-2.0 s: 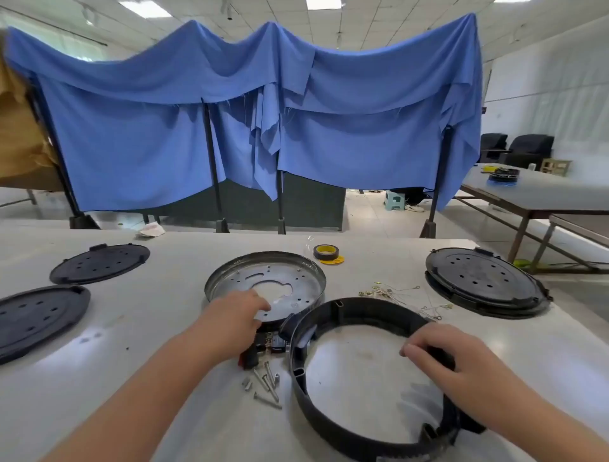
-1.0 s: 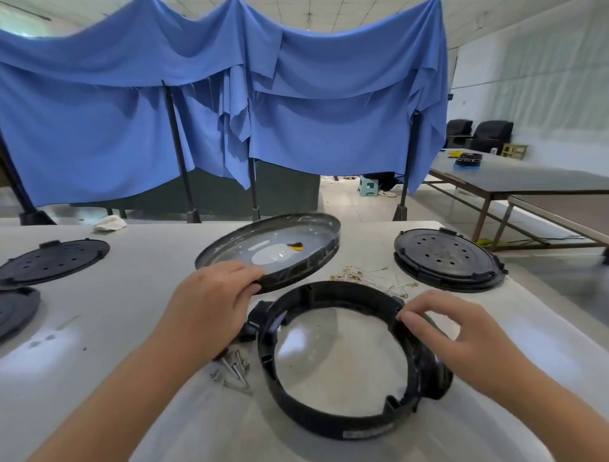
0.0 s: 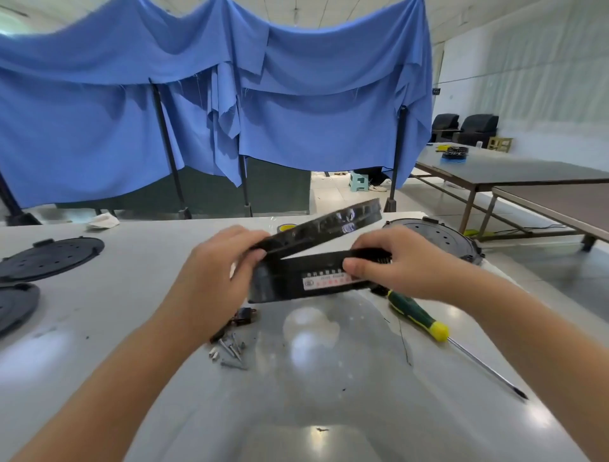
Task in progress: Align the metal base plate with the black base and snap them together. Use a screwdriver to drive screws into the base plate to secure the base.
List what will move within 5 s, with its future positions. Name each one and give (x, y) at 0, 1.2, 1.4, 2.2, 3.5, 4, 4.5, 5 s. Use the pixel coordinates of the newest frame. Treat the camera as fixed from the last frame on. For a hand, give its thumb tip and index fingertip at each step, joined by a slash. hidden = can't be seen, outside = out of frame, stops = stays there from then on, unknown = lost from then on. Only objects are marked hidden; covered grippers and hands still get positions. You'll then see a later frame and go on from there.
round metal base plate: (317, 231) (329, 268) (321, 281) (322, 303) (334, 303) stops
black plastic base ring: (317, 276) (323, 324) (327, 357) (334, 382) stops
left hand: (256, 251)/(266, 240) (270, 285)/(290, 277) (283, 315)/(299, 307) (281, 353)/(304, 346) (249, 326)/(273, 303) (216, 330)/(232, 324) (219, 331)/(231, 332) (218, 319)/(229, 320)
right hand: (339, 261)/(344, 269) (350, 326)/(345, 318) (357, 364)/(354, 353) (393, 346)/(388, 308) (398, 337)/(384, 322) (386, 340)/(373, 336) (386, 342)/(372, 338) (382, 345)/(370, 343)

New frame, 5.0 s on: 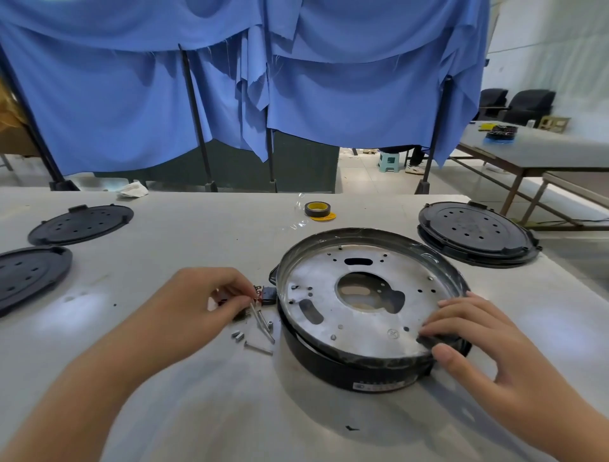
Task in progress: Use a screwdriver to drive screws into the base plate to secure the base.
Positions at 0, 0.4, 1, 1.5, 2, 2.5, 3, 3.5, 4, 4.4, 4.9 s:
green and yellow screwdriver: (493, 333) (493, 333) (493, 333) (493, 333) (493, 333) (493, 333) (470, 312) (526, 230) (422, 246) (426, 248) (431, 252)
long silver screw: (256, 311) (389, 319) (408, 336) (408, 347) hidden hidden hidden hidden (410, 355) stops
left hand: (244, 299)/(257, 302) (389, 299)/(410, 297) (414, 319)/(430, 324) (416, 335)/(433, 339) (409, 349)/(420, 357) (410, 350)/(417, 355) (413, 354)/(417, 358) (415, 350)/(413, 356) (405, 357)/(411, 350) stops
right hand: (431, 346)/(415, 342) (423, 364)/(420, 353) (426, 365)/(436, 355) (428, 361)/(435, 352) (429, 363)/(435, 351) (457, 330)/(443, 306) (456, 314)/(468, 304) (498, 188)/(508, 189) (426, 216)/(404, 203) (437, 221)/(405, 207) (433, 251)/(406, 209)

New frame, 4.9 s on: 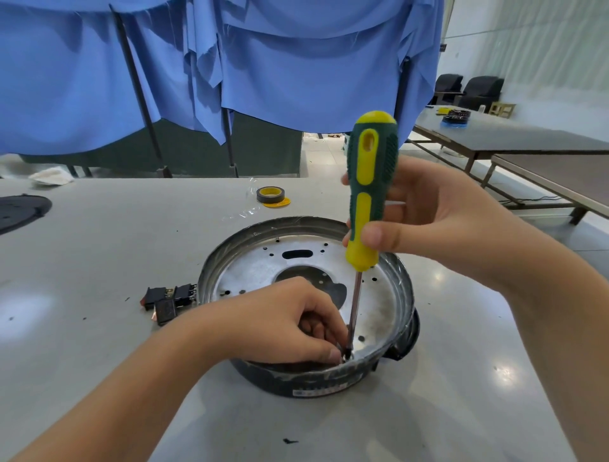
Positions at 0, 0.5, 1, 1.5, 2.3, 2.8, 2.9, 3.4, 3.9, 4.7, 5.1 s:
green and yellow screwdriver: (364, 243) (372, 241) (352, 243) (370, 244) (372, 244) (369, 246) (375, 244) (364, 247) (370, 248) (367, 247) (363, 248)
left hand: (347, 352)/(351, 353) (387, 347)/(361, 327) (362, 320)/(371, 313) (376, 322)/(363, 298) (378, 324)/(374, 313) (377, 327)/(382, 300) (376, 326)/(365, 310) (369, 322)/(390, 298) (356, 314)/(387, 307) (362, 316)/(381, 306) (366, 312)/(358, 305)
right hand: (364, 242)/(339, 192) (318, 248)/(358, 218) (362, 238)/(322, 187) (323, 256)/(362, 212) (322, 261)/(353, 207) (351, 277)/(354, 234) (331, 276)/(374, 232) (367, 267)/(335, 218) (381, 263)/(330, 202) (377, 263)/(336, 204) (353, 264)/(337, 208)

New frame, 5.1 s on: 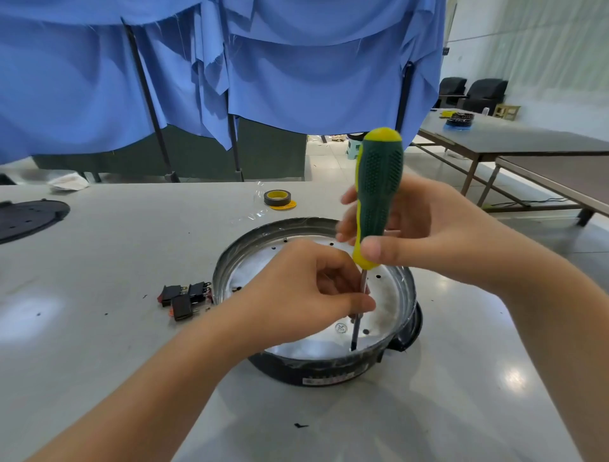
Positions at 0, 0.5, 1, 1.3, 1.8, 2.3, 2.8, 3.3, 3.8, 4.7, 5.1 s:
green and yellow screwdriver: (367, 241) (371, 241) (363, 242) (368, 241) (356, 243) (365, 239) (371, 239) (357, 237) (362, 237) (437, 293) (432, 323)
left hand: (370, 304)/(364, 298) (360, 340)/(335, 340) (348, 347)/(340, 343) (347, 346)/(339, 340) (357, 338)/(344, 337) (376, 323)/(375, 314) (368, 306)/(386, 300) (360, 304)/(381, 302) (358, 298)/(379, 296) (241, 262)/(240, 226) (229, 269)/(236, 255)
right hand: (359, 257)/(343, 207) (355, 265)/(349, 221) (367, 264)/(340, 214) (361, 265)/(355, 225) (361, 257)/(336, 225) (358, 261)/(353, 221) (359, 254)/(360, 207) (364, 239)/(344, 207) (356, 230)/(356, 195) (404, 278)/(419, 275) (338, 268)/(337, 259)

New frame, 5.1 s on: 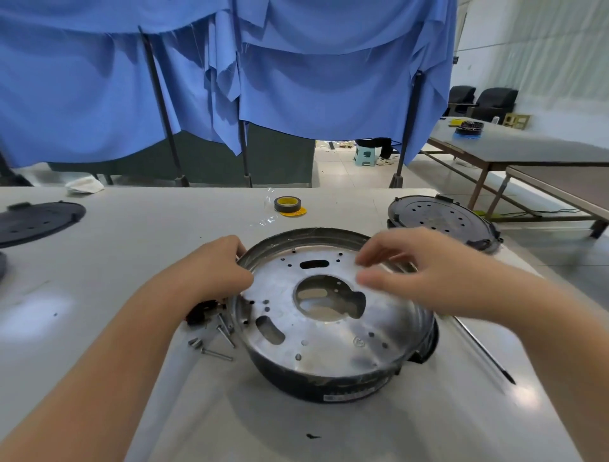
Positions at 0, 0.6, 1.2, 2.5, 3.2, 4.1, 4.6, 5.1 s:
round metal base plate: (330, 301) (329, 316) (333, 323) (351, 313) (351, 313) (354, 313) (354, 291) (332, 231)
black plastic base ring: (333, 389) (295, 398) (296, 400) (331, 400) (331, 400) (322, 392) (322, 359) (332, 285)
long silver screw: (218, 355) (218, 355) (220, 356) (288, 389) (319, 346) hidden hidden hidden
small metal nut: hidden hidden hidden hidden hidden (229, 346) (254, 322) (283, 295)
left hand: (241, 275)/(248, 261) (210, 272)/(221, 289) (209, 341)/(222, 339) (292, 391)/(283, 382) (200, 329)/(199, 332) (226, 338)/(229, 343) (259, 349)/(261, 346) (285, 318)/(288, 310)
right hand: (354, 278)/(352, 268) (279, 408)/(289, 375) (290, 415)/(311, 389) (277, 424)/(284, 379) (324, 335)/(321, 335) (313, 427)/(332, 385) (318, 341)/(341, 347) (323, 244)/(332, 251)

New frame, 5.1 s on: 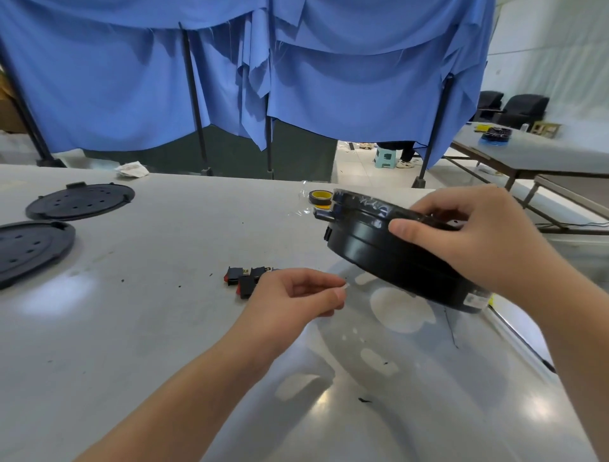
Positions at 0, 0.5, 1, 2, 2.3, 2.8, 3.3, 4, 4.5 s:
round metal base plate: (400, 213) (414, 184) (413, 185) (412, 187) (410, 191) (399, 239) (405, 278) (401, 289) (402, 288)
black plastic base ring: (404, 259) (427, 236) (430, 235) (429, 240) (427, 243) (390, 294) (352, 333) (390, 357) (390, 356)
small metal nut: (341, 273) (375, 246) (368, 244) (370, 248) (370, 254) hidden hidden hidden hidden
left hand: (343, 293)/(347, 285) (373, 253)/(375, 243) (370, 254)/(377, 247) (373, 253)/(381, 250) (372, 259)/(382, 258) (331, 274)/(353, 304) (330, 283)/(341, 324) (330, 286)/(340, 331) (330, 287)/(341, 332)
right hand: (392, 225)/(399, 232) (420, 191)/(421, 197) (414, 196)/(421, 206) (410, 200)/(413, 208) (407, 205)/(413, 212) (366, 264)/(373, 266) (337, 334)/(336, 337) (324, 275)/(316, 285) (330, 274)/(321, 278)

